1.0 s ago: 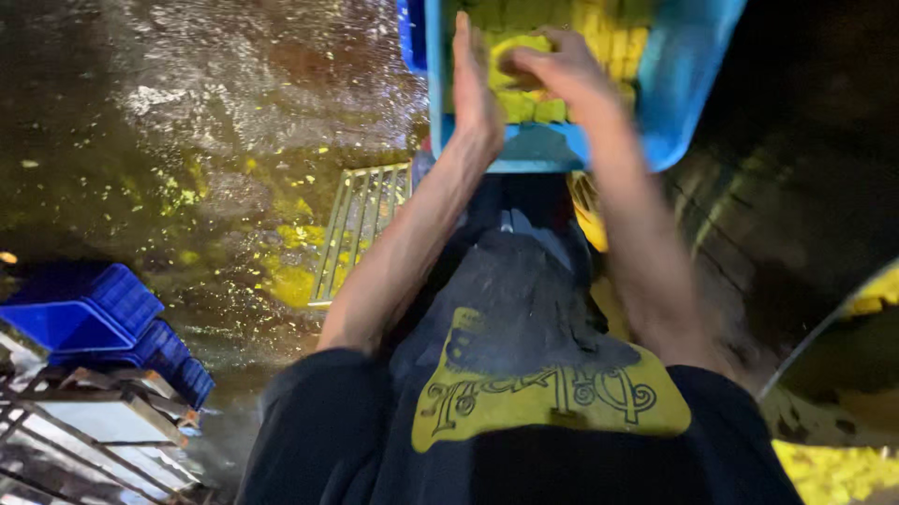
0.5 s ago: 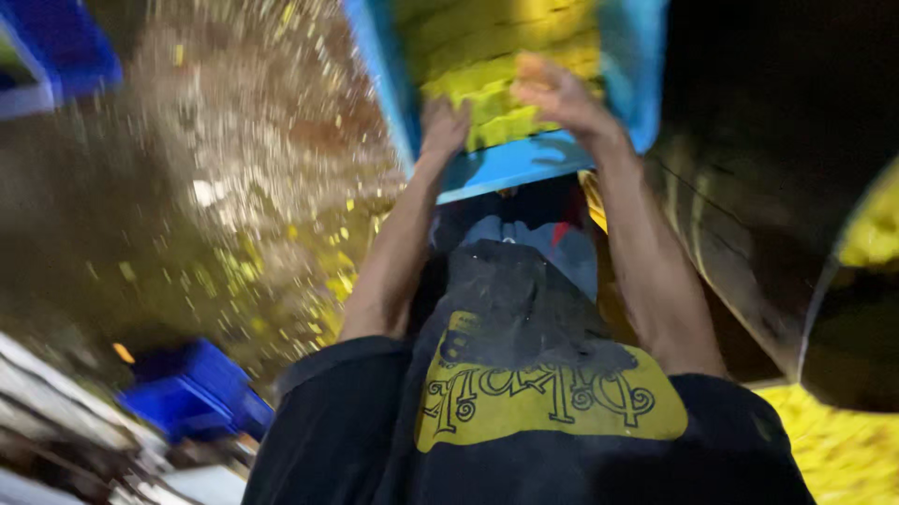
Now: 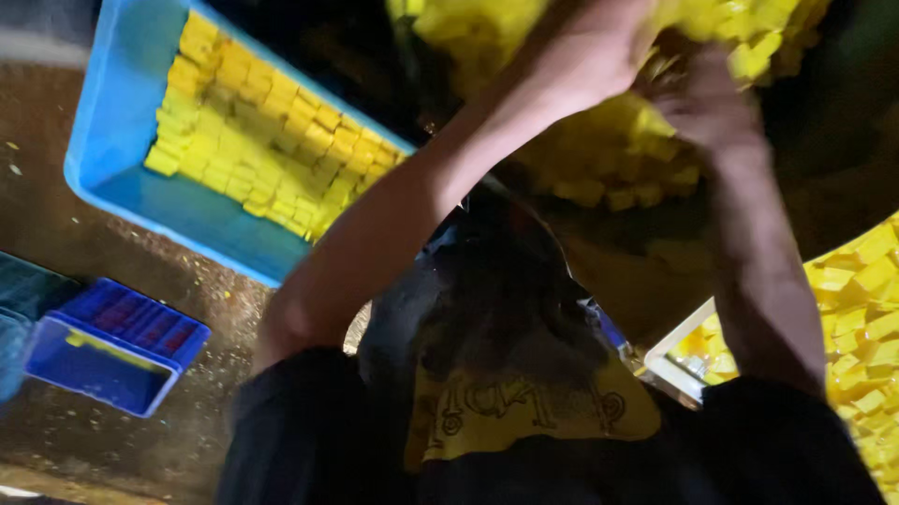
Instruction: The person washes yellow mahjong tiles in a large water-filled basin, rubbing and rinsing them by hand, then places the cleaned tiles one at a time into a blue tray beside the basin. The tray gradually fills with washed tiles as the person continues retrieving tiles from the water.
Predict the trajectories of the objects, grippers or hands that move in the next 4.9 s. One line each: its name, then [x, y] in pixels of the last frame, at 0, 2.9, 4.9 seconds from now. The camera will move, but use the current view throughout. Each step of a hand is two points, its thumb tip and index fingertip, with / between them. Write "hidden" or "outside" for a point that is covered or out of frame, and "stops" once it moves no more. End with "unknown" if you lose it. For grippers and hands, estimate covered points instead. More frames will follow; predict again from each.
left hand: [645, 54]/[667, 14] [312, 35]/[311, 15] unknown
right hand: [621, 85]/[632, 55] [498, 37]/[491, 28] [615, 104]/[621, 78]

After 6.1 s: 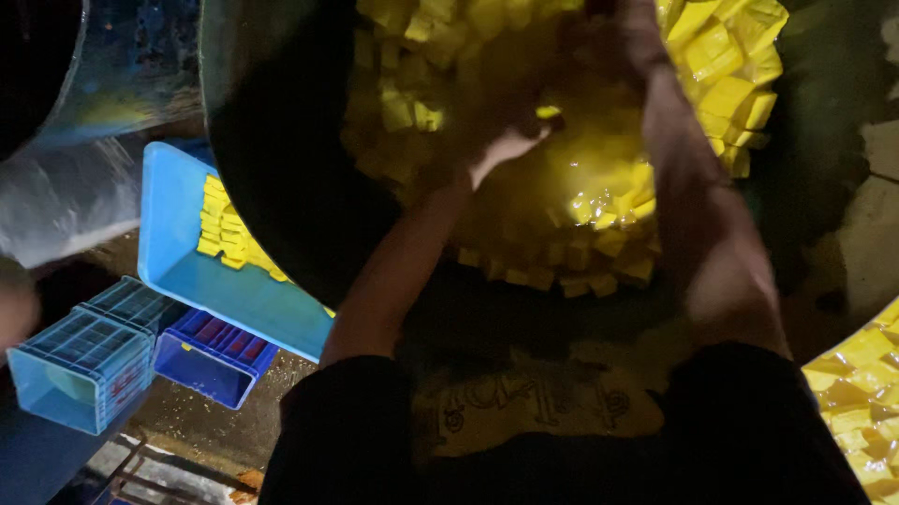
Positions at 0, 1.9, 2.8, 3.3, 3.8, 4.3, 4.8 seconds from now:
stack of yellow tiles: [548, 111] [274, 186] [335, 288] [340, 283] hidden hidden hidden
left hand: [542, 86]/[546, 87] [228, 200]/[242, 173] [315, 263]/[336, 236] [392, 286]/[369, 280] [339, 261]/[306, 252] [554, 188]/[567, 159] [536, 212]/[547, 185]
right hand: [577, 41]/[577, 14] [523, 130]/[517, 121] [299, 320]/[293, 290] [330, 290]/[330, 260] [377, 333]/[356, 309] [563, 189]/[560, 177] [578, 127]/[583, 115]

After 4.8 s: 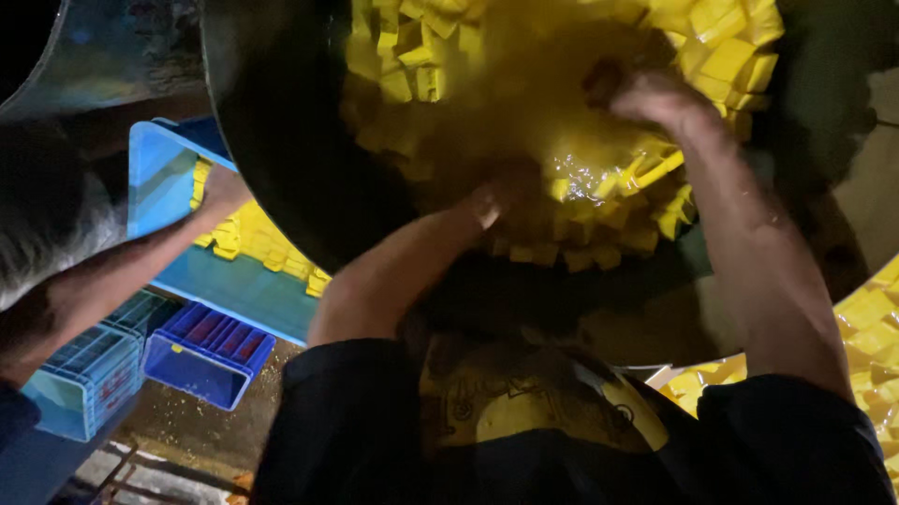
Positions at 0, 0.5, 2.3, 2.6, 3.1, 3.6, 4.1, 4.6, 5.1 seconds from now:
stack of yellow tiles: hidden hidden hidden [304, 153] [338, 228] [344, 229] [341, 234] hidden hidden
left hand: [539, 186]/[550, 157] [517, 104]/[519, 93] unknown
right hand: [586, 86]/[591, 73] [532, 15]/[539, 5] [491, 170]/[500, 155] [480, 177]/[500, 170] [292, 310]/[268, 283] [314, 255]/[326, 220] [337, 226]/[341, 199] [526, 185]/[536, 149] [570, 168]/[566, 145]

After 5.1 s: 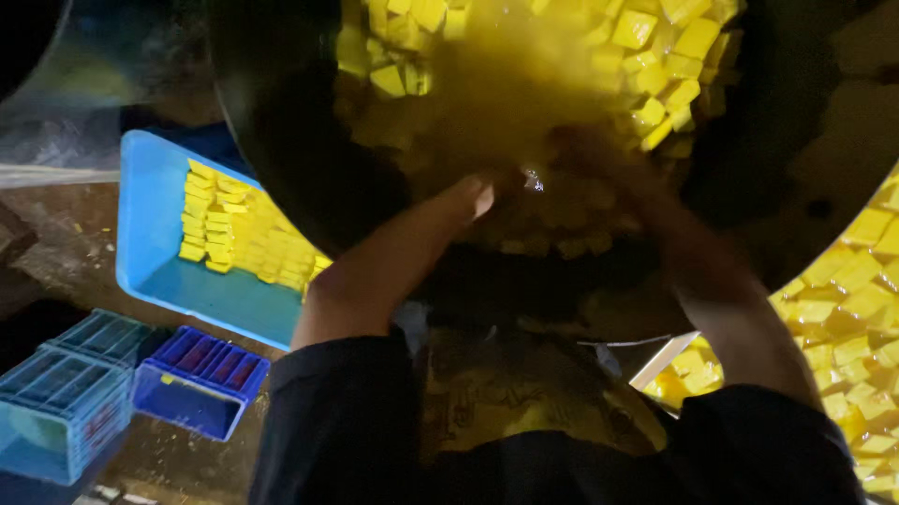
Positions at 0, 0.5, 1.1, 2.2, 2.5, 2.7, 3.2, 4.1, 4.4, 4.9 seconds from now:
stack of yellow tiles: hidden hidden [537, 23] [343, 96] [263, 126] [243, 185] [332, 235] [359, 239] hidden hidden
left hand: [515, 193]/[527, 174] [537, 30]/outside outside unknown
right hand: [558, 156]/[552, 134] outside [548, 26]/[561, 5] [403, 55]/[401, 36] [410, 83]/[411, 61] [383, 158]/[360, 120] [299, 286]/[277, 255] [278, 270]/[292, 236] [311, 289]/[300, 266] [561, 145]/[568, 111]

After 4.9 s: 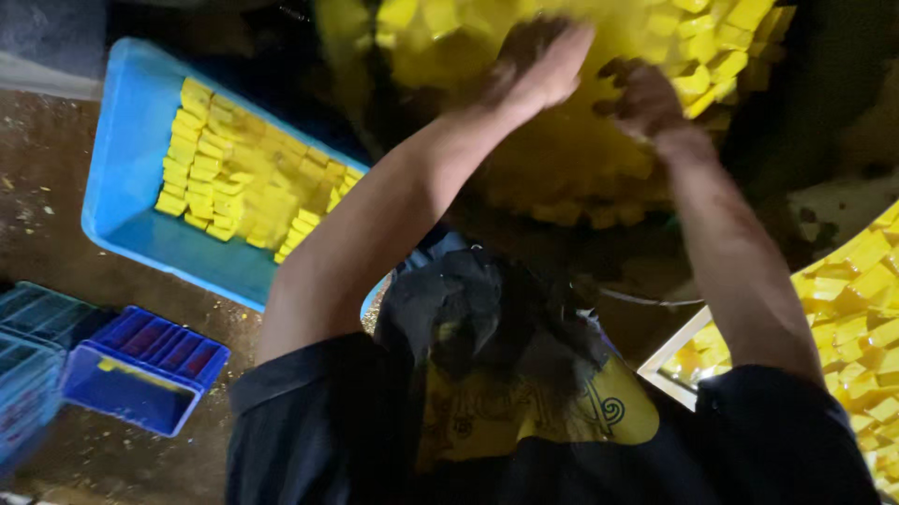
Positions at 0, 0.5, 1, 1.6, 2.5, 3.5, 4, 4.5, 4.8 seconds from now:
stack of yellow tiles: hidden hidden hidden hidden outside outside outside [283, 27] [302, 101]
left hand: [566, 90]/[559, 84] [505, 130]/[500, 126] [533, 37]/[528, 30] outside outside outside unknown
right hand: [594, 108]/[604, 73] [566, 113]/[569, 87] outside outside outside outside outside [454, 27]/outside [351, 163]/[329, 131]

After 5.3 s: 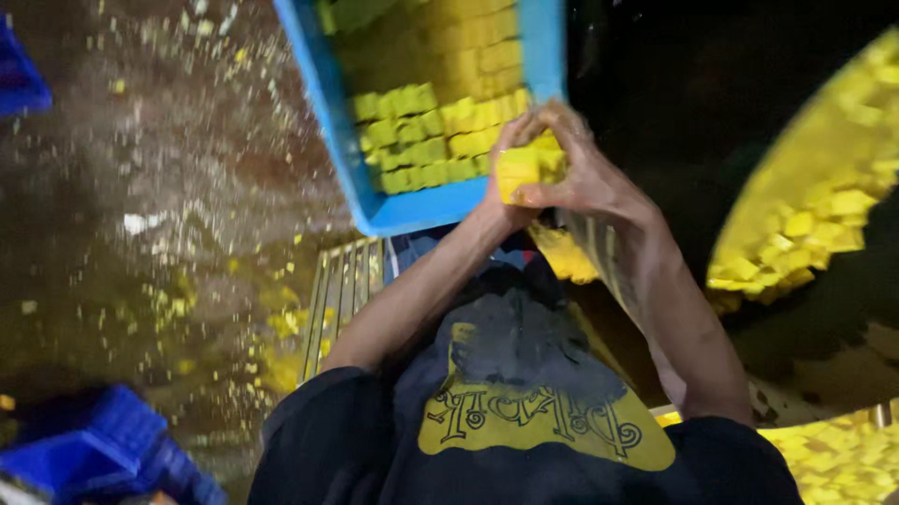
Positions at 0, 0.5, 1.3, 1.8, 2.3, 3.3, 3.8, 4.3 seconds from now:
stack of yellow tiles: [528, 167] [460, 120] hidden hidden hidden hidden hidden hidden
stack of yellow tiles: hidden hidden hidden hidden [703, 168] [787, 166] [845, 55] outside
left hand: [517, 113]/[552, 110] [387, 111]/[399, 110] [760, 215]/[759, 204] [623, 189]/[617, 179] [695, 172]/[712, 167] [793, 160]/[793, 147] [882, 22]/[878, 20] outside
right hand: [522, 198]/[535, 112] [439, 93]/[473, 56] [736, 249]/[764, 232] [656, 221]/[669, 203] [755, 163]/[761, 152] [743, 183]/[745, 181] [792, 104]/[791, 107] [750, 108]/[756, 95]

